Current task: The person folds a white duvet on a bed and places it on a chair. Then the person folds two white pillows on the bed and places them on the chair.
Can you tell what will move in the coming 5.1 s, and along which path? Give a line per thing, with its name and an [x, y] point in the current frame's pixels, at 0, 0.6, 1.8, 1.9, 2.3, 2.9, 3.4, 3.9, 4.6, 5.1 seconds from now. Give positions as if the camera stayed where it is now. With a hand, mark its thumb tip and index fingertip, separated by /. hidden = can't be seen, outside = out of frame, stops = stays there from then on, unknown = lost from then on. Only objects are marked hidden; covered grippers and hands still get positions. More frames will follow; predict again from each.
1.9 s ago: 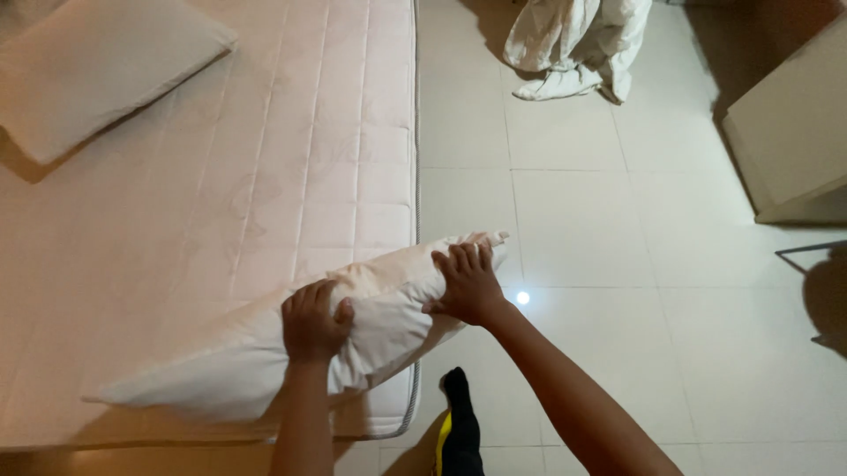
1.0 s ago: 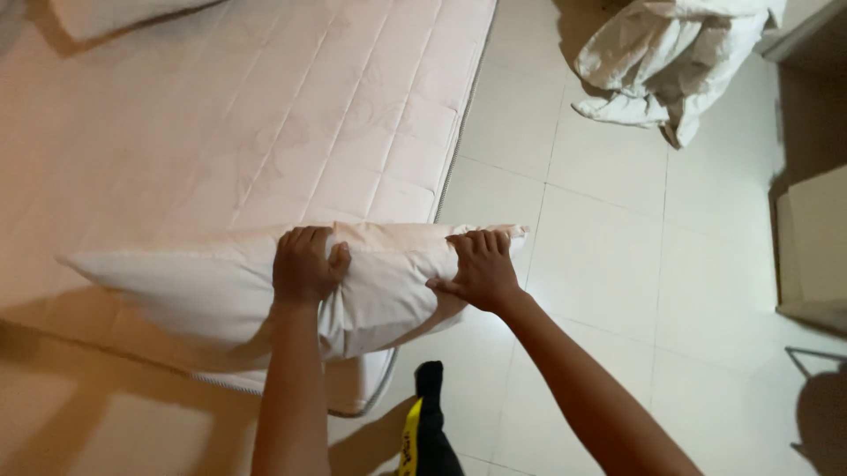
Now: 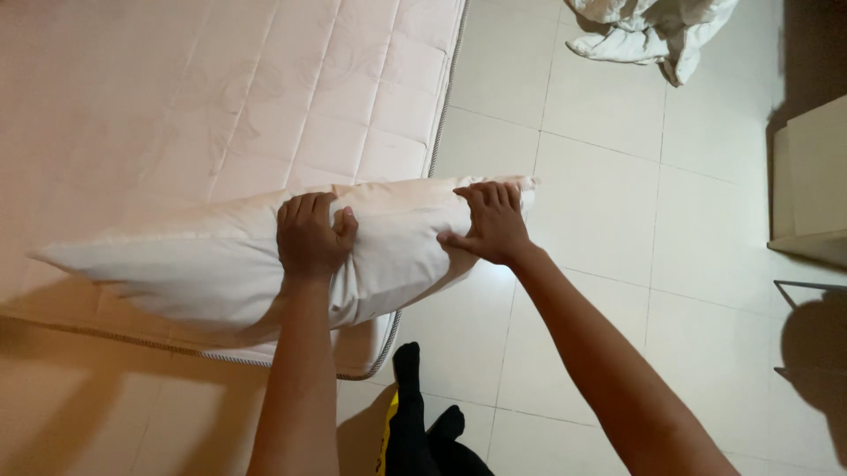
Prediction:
white pillow: [307, 257] [324, 268] [343, 216] [348, 194] [341, 172] [353, 132] [359, 118] [356, 113] [357, 94] [359, 91]
left hand: [348, 210]/[334, 200] [362, 224]/[349, 215] [313, 147]/[310, 160] [319, 145]/[318, 154] [403, 143]/[376, 116] [407, 98]/[374, 69] [413, 80]/[381, 50] [394, 62]/[367, 51] [399, 70]/[362, 38] [402, 68]/[364, 37]
right hand: [440, 239]/[460, 189] [414, 243]/[428, 214] [435, 156]/[427, 140] [443, 161]/[438, 139] [470, 179]/[471, 135] [454, 119]/[456, 57] [456, 104]/[451, 42] [446, 85]/[440, 31] [400, 50]/[410, 12] [402, 64]/[399, 26]

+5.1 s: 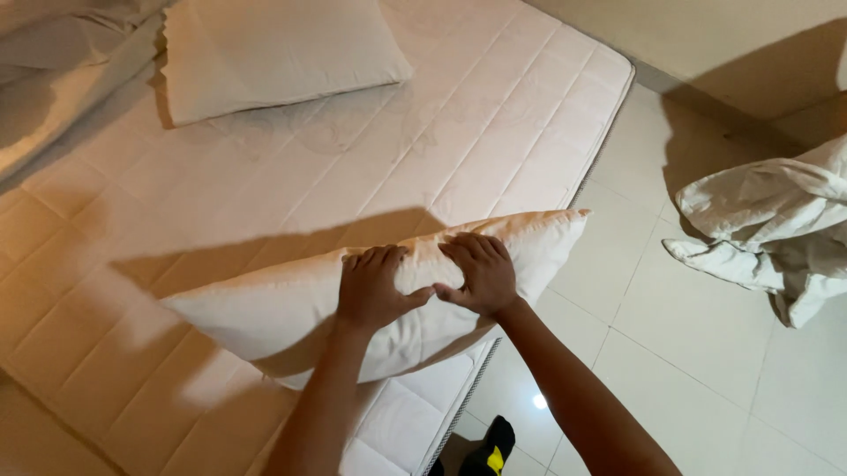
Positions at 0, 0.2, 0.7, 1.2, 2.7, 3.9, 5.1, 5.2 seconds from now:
white pillow: [384, 301] [384, 299] [382, 294] [389, 294] outside outside outside outside
left hand: [431, 292]/[406, 253] [420, 303]/[386, 254] [423, 298]/[390, 251] [413, 287]/[398, 247] [774, 291]/[800, 259] outside outside outside
right hand: [434, 286]/[444, 247] [433, 297]/[445, 248] [431, 286]/[443, 246] [434, 279]/[443, 247] [797, 301]/[826, 279] outside outside outside

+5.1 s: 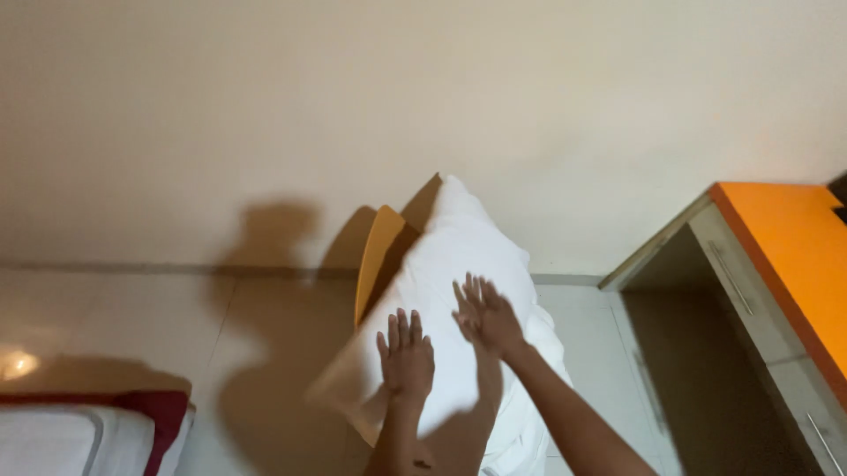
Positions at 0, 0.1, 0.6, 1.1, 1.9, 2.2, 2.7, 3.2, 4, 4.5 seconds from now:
white pillow: [434, 324] [433, 284] stops
left hand: [428, 339]/[414, 311] [427, 333]/[412, 307] [435, 333]/[428, 302] [427, 339]/[424, 306] outside outside outside outside outside outside
right hand: [461, 319]/[464, 284] [460, 328]/[461, 298] [450, 327]/[448, 297] [446, 340]/[444, 304] outside/[143, 475] outside outside outside outside outside

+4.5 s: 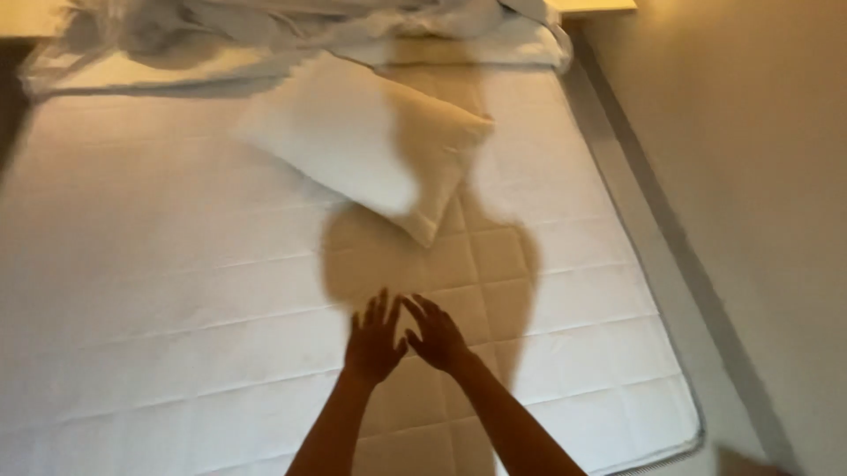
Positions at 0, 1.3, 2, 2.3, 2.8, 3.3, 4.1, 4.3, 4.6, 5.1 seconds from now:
white pillow with loose case end: [368, 140] [368, 140] [312, 276] [266, 343] [249, 428] [255, 423] [244, 420] [230, 412] [194, 437] [205, 437]
left hand: [405, 339]/[397, 294] [379, 282]/[387, 267] [272, 447]/[289, 441] outside outside outside outside outside/[218, 470] outside outside/[240, 473]
right hand: [406, 329]/[406, 295] [396, 319]/[409, 288] [280, 469]/[281, 449] outside outside outside outside outside outside outside

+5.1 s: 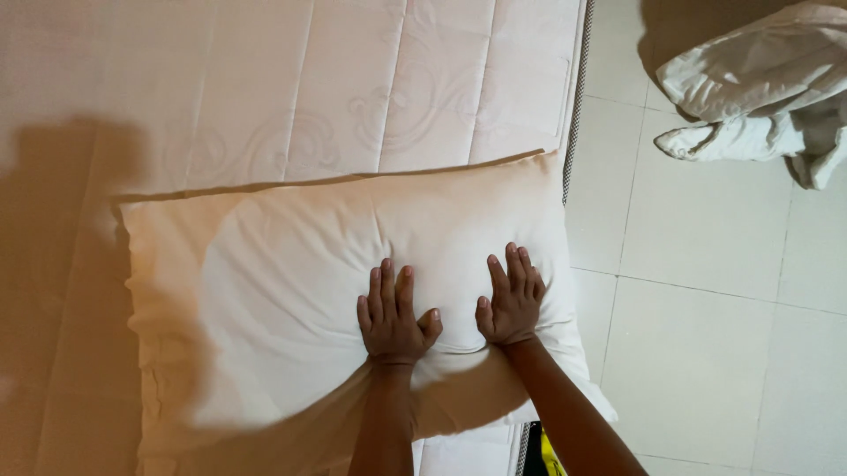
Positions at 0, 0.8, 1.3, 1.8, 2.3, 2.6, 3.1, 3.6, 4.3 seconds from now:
white pillow with loose case end: [355, 311] [367, 301] [386, 304] [372, 298] [355, 305] [348, 305] [363, 299] [368, 284] [345, 350]
left hand: [432, 304]/[404, 266] [441, 302]/[412, 262] [449, 301]/[419, 263] [465, 238]/[437, 187] [440, 174]/[408, 157] [436, 169]/[405, 163] [437, 186]/[419, 182] [460, 219]/[432, 190] [470, 353]/[439, 322]
right hand: [484, 292]/[494, 253] [490, 292]/[503, 252] [497, 288]/[506, 250] [496, 285]/[510, 247] [499, 286]/[506, 247] [500, 288]/[505, 249] [496, 292]/[504, 252] [489, 293]/[503, 256] [502, 366]/[535, 340]

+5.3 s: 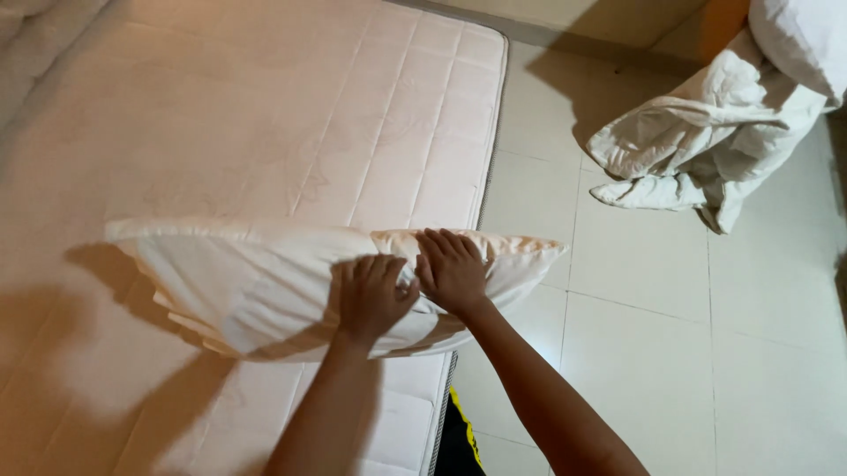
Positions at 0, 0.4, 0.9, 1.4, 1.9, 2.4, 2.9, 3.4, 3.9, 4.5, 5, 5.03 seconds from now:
white pillow with loose case end: [337, 288] [332, 282] [341, 293] [329, 314] [331, 319] [344, 318] [338, 321] [341, 318] [331, 327] [326, 329] stops
left hand: [414, 281]/[402, 263] [369, 229]/[354, 216] [371, 257]/[362, 249] [383, 300]/[362, 273] [396, 318]/[367, 279] [395, 363]/[375, 277] [402, 334]/[378, 286] [402, 330]/[377, 286] [392, 335]/[373, 296] [411, 360]/[376, 301] [402, 360]/[372, 300] [403, 360]/[371, 300]
right hand: [422, 256]/[420, 234] [424, 255]/[424, 234] [430, 263]/[426, 241] [423, 296]/[419, 265] [406, 340]/[416, 268] [427, 357]/[415, 268] [431, 346]/[417, 267] [423, 345]/[418, 268] [418, 347]/[415, 274] [417, 345]/[419, 280] [409, 365]/[416, 285] [410, 363]/[417, 285]

